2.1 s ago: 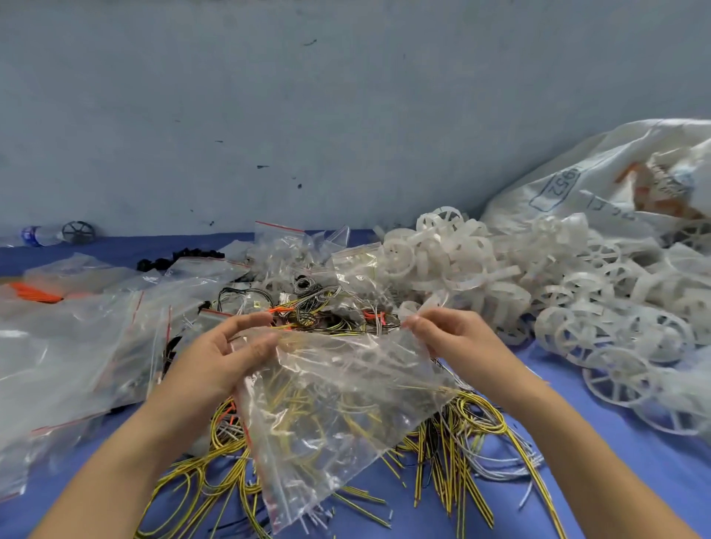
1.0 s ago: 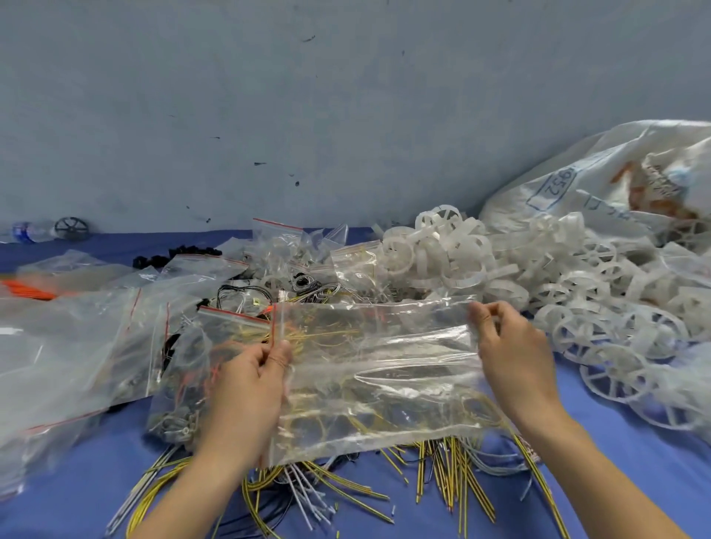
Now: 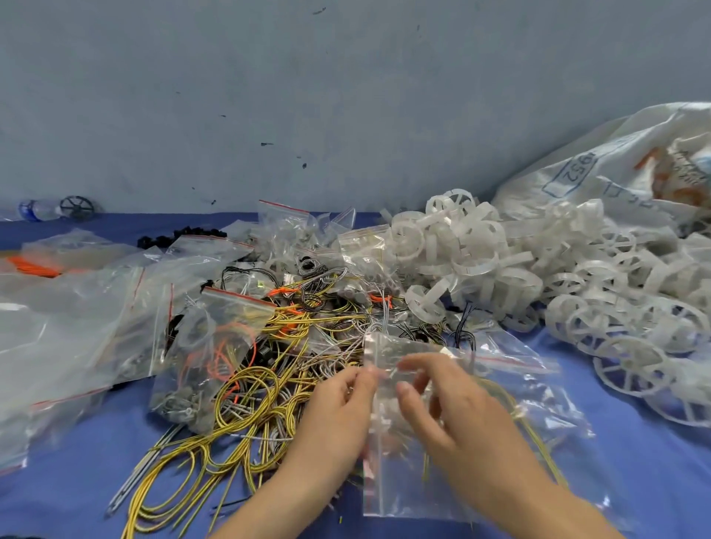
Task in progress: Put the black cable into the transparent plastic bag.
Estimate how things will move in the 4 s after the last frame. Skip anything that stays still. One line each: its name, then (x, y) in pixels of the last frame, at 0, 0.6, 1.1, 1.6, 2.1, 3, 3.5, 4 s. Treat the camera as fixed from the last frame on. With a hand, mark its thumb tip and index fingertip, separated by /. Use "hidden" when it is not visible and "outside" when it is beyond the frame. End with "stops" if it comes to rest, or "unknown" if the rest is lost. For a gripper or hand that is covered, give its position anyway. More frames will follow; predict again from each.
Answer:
transparent zip bag: (478, 433) (492, 415) (458, 370) (463, 379) (483, 395) (451, 374) (457, 386) (457, 386)
yellow cable: hidden hidden hidden hidden hidden (251, 399) (268, 354) (304, 361)
left hand: (376, 365)/(396, 384) (398, 374)/(407, 385) (361, 377)/(354, 389) (400, 387)/(416, 383) (413, 384)/(420, 385) (306, 405)/(287, 426) (262, 335)/(258, 337) (291, 352)/(301, 327)
right hand: (400, 386)/(393, 368) (395, 408)/(390, 364) (462, 358)/(460, 369) (401, 395)/(416, 390) (378, 404)/(384, 368) (397, 369)/(404, 367) (376, 361)/(391, 314) (302, 355)/(283, 345)

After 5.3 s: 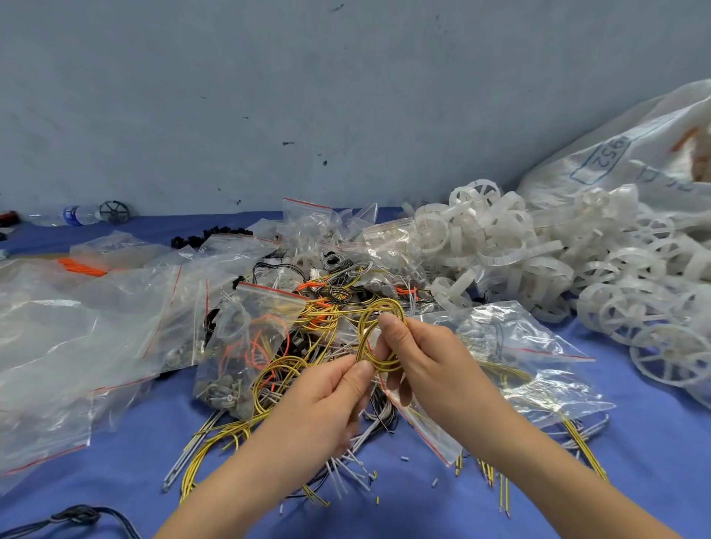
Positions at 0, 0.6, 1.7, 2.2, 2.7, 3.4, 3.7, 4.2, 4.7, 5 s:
transparent zip bag: (505, 372) (495, 364) (447, 330) (505, 351) (485, 370) (460, 378) (469, 377) stops
yellow cable: (381, 333) (354, 371) (467, 353) (499, 367) (546, 388) stops
white cable: hidden hidden hidden hidden hidden hidden (308, 402) (275, 316) (330, 282) (362, 262)
left hand: (372, 359)/(364, 396) (332, 382)/(326, 424) (356, 410)/(362, 412) unknown
right hand: (381, 313)/(375, 358) (392, 387)/(406, 353) (354, 387)/(336, 372) (396, 334)/(377, 325) (425, 318)/(412, 314) (405, 329)/(391, 330) (423, 319)/(408, 318) (401, 321)/(392, 311) (379, 308)/(387, 262) (383, 301)/(369, 299)

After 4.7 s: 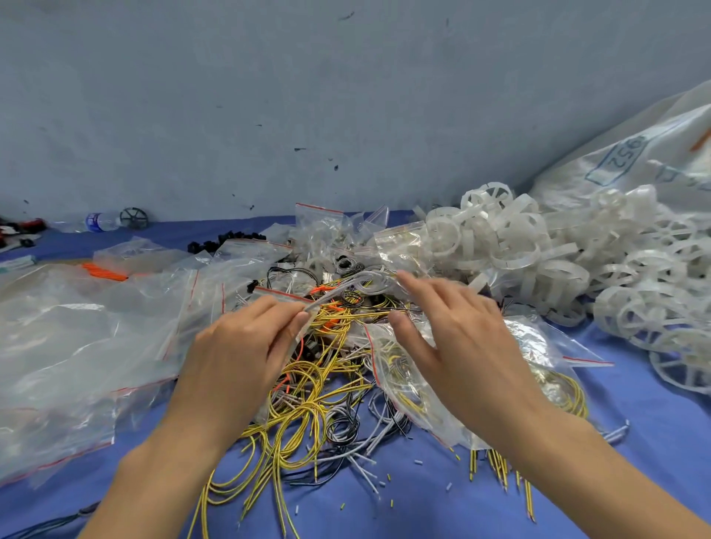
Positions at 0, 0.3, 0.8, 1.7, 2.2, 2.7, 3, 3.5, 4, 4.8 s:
transparent zip bag: (478, 378) (478, 378) (478, 378) (502, 352) (529, 368) (520, 362) (493, 371) (486, 387) stops
white cable: (344, 287) (375, 268) (388, 301) hidden hidden (583, 396) stops
black cable: hidden hidden hidden hidden hidden hidden hidden hidden (351, 236) (394, 301)
left hand: (305, 317)/(311, 314) (333, 303)/(349, 298) (374, 328)/(388, 354) (423, 334)/(436, 339) unknown
right hand: (393, 313)/(400, 267) (396, 305)/(382, 303) (385, 321)/(377, 328) (406, 326)/(392, 318) (421, 343)/(404, 329) (434, 323)/(423, 327) (427, 328)/(426, 339) (424, 316)/(414, 321) (443, 292)/(426, 291) (412, 307)/(382, 302)

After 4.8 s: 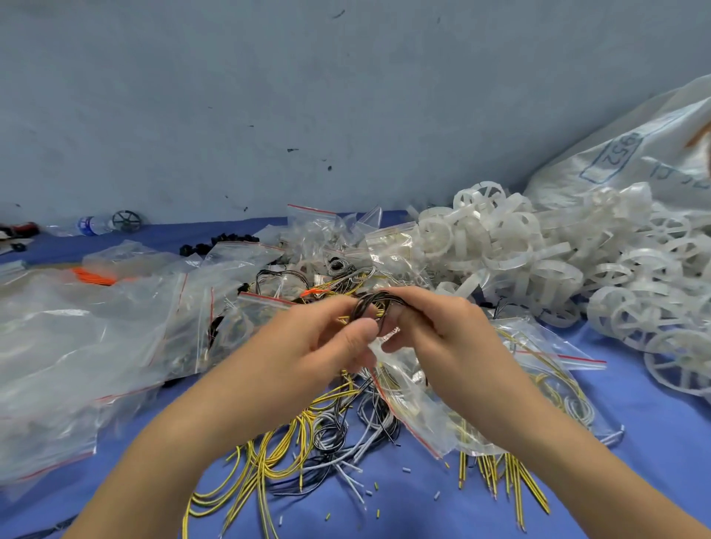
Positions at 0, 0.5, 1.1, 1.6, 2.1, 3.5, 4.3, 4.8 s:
transparent zip bag: (478, 389) (478, 389) (478, 389) (478, 389) (478, 389) (470, 384) (502, 375) (508, 375)
black cable: (378, 306) (374, 315) (373, 319) (372, 310) (387, 325) (344, 390) hidden hidden
left hand: (378, 320)/(385, 325) (347, 309)/(357, 325) (348, 298)/(349, 319) (344, 304)/(370, 325) (355, 328)/(379, 343) (315, 398)/(320, 427) (431, 360)/(454, 369) unknown
right hand: (398, 311)/(366, 307) (380, 337)/(387, 357) (373, 323)/(363, 330) (371, 328)/(359, 315) (389, 325)/(372, 309) (368, 382)/(379, 329) (408, 337)/(398, 337) (417, 348)/(401, 327)

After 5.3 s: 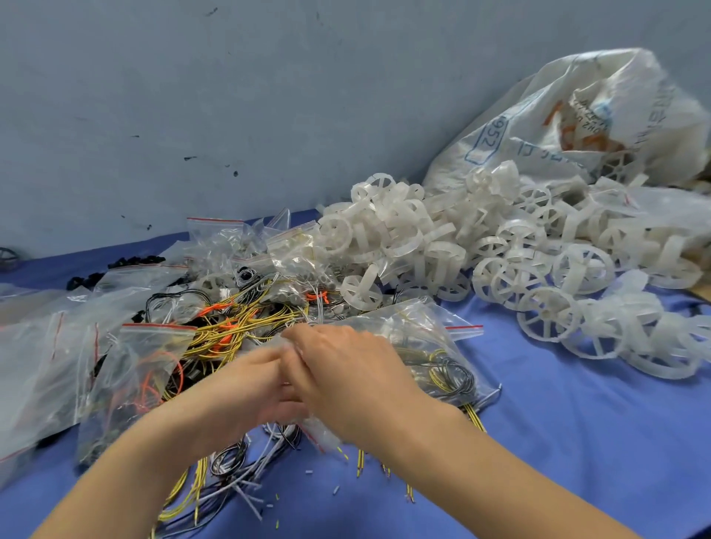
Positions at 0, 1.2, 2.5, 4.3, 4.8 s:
transparent zip bag: (394, 361) (371, 382) (374, 382) (386, 368) (392, 367)
zip bag of metal parts: (131, 378) (132, 370) (102, 387) (103, 400) (103, 400)
left hand: (312, 376)/(326, 368) (207, 378)/(220, 382) (200, 380)/(187, 371) unknown
right hand: (282, 342)/(285, 340) (229, 417)/(259, 419) (230, 441)/(274, 442) (280, 342)/(279, 340) (281, 346)/(281, 345)

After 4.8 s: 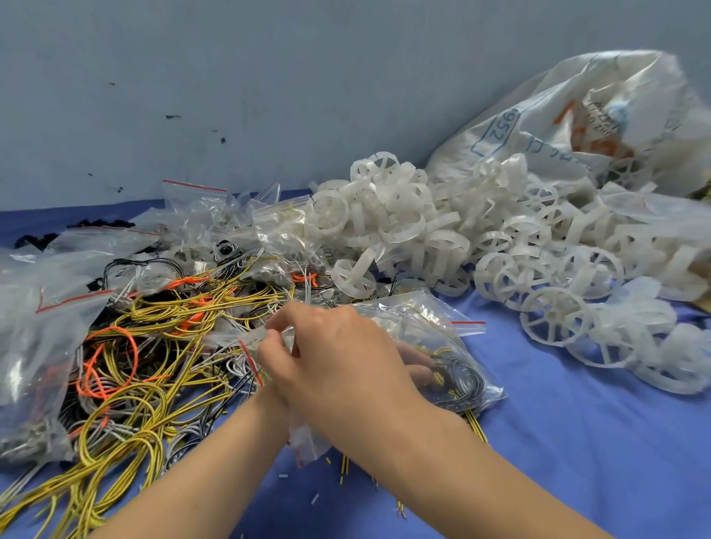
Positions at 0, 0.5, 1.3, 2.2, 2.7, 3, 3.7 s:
transparent zip bag: (389, 361) (393, 362) (357, 383) (357, 383) (357, 383) (357, 383) (380, 371)
white plastic wheel: (554, 316) (554, 316) (570, 294) (389, 255) (295, 288) (293, 304) (225, 363)
right hand: (263, 327)/(262, 327) (267, 336)/(269, 329) (535, 293)/(549, 272) (412, 246)/(398, 216) (311, 254)/(287, 252) (277, 275)/(269, 264) (283, 373)/(253, 391)

